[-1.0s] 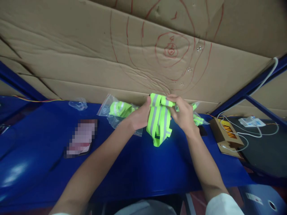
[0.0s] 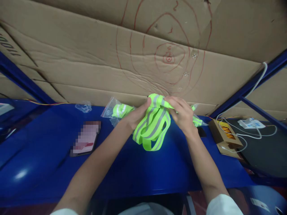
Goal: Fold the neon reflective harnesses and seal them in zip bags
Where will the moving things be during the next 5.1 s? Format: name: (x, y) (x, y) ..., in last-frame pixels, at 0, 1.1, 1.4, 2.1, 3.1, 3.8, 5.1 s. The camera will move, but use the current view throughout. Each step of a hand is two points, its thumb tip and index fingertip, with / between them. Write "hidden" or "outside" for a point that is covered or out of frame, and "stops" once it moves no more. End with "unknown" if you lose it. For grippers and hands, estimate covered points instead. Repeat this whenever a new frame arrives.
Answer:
neon reflective harness: (154, 119) (156, 112) (157, 108) (159, 109) (161, 108) (159, 109) (166, 141)
clear zip bag: (125, 126) (125, 126) (125, 126) (125, 126) (125, 126) (125, 126) (138, 150)
left hand: (153, 97)/(167, 109) (153, 97)/(164, 102) (156, 108)/(160, 104) (161, 126)/(165, 115) (157, 109)/(162, 101) (158, 109)/(155, 90) (131, 179)/(138, 170)
right hand: (167, 108)/(161, 101) (168, 106)/(159, 100) (178, 99)/(172, 92) (176, 103)/(166, 100) (167, 109)/(160, 104) (152, 111)/(155, 99) (164, 142)/(164, 132)

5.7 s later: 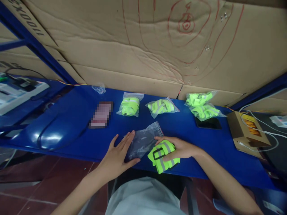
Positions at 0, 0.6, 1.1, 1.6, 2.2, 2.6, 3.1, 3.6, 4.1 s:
neon reflective harness: (164, 156) (180, 141) (174, 158) (179, 129) (180, 136) (178, 136) (174, 136) (177, 134) (176, 132)
clear zip bag: (143, 142) (142, 138) (141, 133) (144, 127) (150, 131) (151, 131) (148, 133) (149, 132) (149, 129)
left hand: (138, 158)/(135, 133) (138, 159)/(140, 128) (158, 142)/(156, 122) (158, 138)/(158, 121) (164, 146)/(167, 129) (167, 147)/(170, 121) (164, 140)/(172, 122) (165, 137)/(177, 123) (165, 131)/(180, 120)
right hand: (165, 165)/(156, 147) (185, 146)/(173, 131) (179, 166)/(164, 148) (177, 128)/(177, 120) (176, 138)/(174, 128) (174, 137)/(173, 125) (170, 133)/(171, 126) (173, 130)/(175, 125) (176, 128)/(173, 126)

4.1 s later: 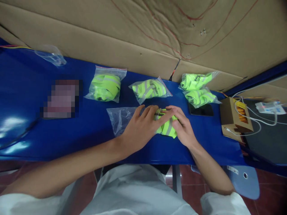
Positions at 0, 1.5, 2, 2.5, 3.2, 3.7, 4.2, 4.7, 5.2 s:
neon reflective harness: (166, 124) (157, 125) (141, 118) (132, 131) (117, 141) (140, 143) (133, 137) (137, 132) (137, 138)
clear zip bag: (132, 121) (130, 119) (137, 115) (134, 130) (120, 136) (138, 141) (133, 134) (136, 130) (136, 135)
left hand: (153, 121)/(173, 109) (150, 127)/(159, 107) (160, 122)/(165, 117) (166, 150)/(168, 136) (135, 145)/(133, 123) (147, 126)/(154, 116) (143, 110)/(147, 115) (141, 106)/(146, 112) (143, 109)/(148, 115)
right hand: (168, 120)/(163, 116) (156, 126)/(162, 115) (160, 125)/(169, 113) (149, 137)/(149, 121) (140, 141)/(139, 116) (157, 125)/(163, 127) (162, 120)/(160, 117) (157, 118)/(160, 120) (156, 117)/(159, 122)

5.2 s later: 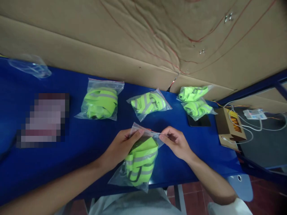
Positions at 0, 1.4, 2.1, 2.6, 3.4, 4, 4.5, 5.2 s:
neon reflective harness: (142, 161) (146, 168) (147, 166) (143, 167) (191, 113) (191, 108) stops
clear zip bag: (140, 158) (143, 164) (145, 164) (141, 165) (192, 112) (195, 108) stops
left hand: (148, 129)/(151, 132) (149, 132)/(151, 139) (155, 140)/(152, 138) (151, 137)/(149, 140) (130, 123)/(135, 103) (143, 134)/(147, 127) (145, 140)/(150, 133) (148, 141)/(151, 141)
right hand: (160, 135)/(163, 139) (155, 146)/(156, 141) (158, 140)/(158, 141) (156, 143)/(155, 140) (224, 115)/(219, 112) (163, 134)/(158, 133) (162, 123)/(158, 120) (164, 125)/(159, 123)

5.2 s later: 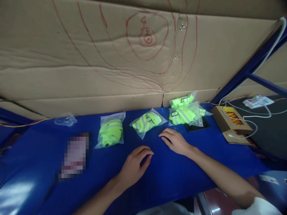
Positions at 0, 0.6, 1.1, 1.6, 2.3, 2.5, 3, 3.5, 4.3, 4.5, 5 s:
neon reflective harness: (148, 122) (148, 122) (148, 122) (147, 122) (148, 134) (152, 130) (146, 136) (145, 138) (145, 138) (142, 136) (147, 139)
clear zip bag: (148, 122) (148, 122) (148, 122) (147, 122) (151, 133) (155, 129) (149, 138) (147, 139) (147, 139) (145, 138) (151, 141)
left hand: (150, 155)/(154, 154) (150, 156)/(154, 156) (151, 158)/(155, 157) (139, 130)/(139, 123) (134, 129)/(138, 129) (126, 130)/(125, 121) (158, 154)/(153, 148) (154, 151)/(157, 151) (150, 152)/(149, 156) (139, 144)/(138, 149) (151, 157)/(153, 142)
right hand: (163, 138)/(158, 137) (163, 137)/(158, 137) (163, 138)/(158, 137) (164, 133)/(166, 122) (165, 131)/(167, 135) (166, 129)/(165, 130) (157, 146)/(159, 149) (157, 145)/(159, 149) (157, 149)/(159, 152) (158, 148)/(163, 152) (160, 139)/(168, 148)

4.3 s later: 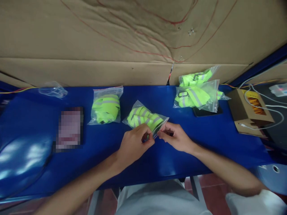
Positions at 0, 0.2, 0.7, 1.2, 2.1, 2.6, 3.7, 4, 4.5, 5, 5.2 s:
neon reflective harness: (144, 119) (141, 117) (146, 121) (146, 122) (147, 129) (149, 130) (156, 152) (165, 133) (149, 129) stops
clear zip bag: (147, 120) (145, 119) (151, 123) (148, 122) (152, 128) (154, 129) (165, 136) (130, 112) (147, 77) stops
zip bag holding a rolled neon harness: (106, 107) (106, 107) (106, 107) (106, 107) (106, 107) (106, 107) (106, 107) (106, 107) (106, 107) (87, 119) (92, 121)
left hand: (149, 135)/(148, 139) (136, 127)/(136, 132) (150, 140)/(154, 125) (143, 132)/(148, 114) (148, 143)/(152, 119) (152, 143)/(153, 119) (156, 153)/(165, 135) (122, 124)/(119, 102) (121, 97)/(99, 76) (97, 131)/(69, 114) (103, 131)/(82, 117)
right hand: (157, 133)/(160, 136) (159, 132)/(164, 137) (162, 123)/(170, 132) (165, 121)/(164, 118) (158, 138)/(157, 123) (155, 139)/(156, 123) (160, 146)/(162, 139) (176, 119)/(191, 121) (178, 116)/(189, 96) (154, 132)/(146, 119) (148, 108)/(153, 86)

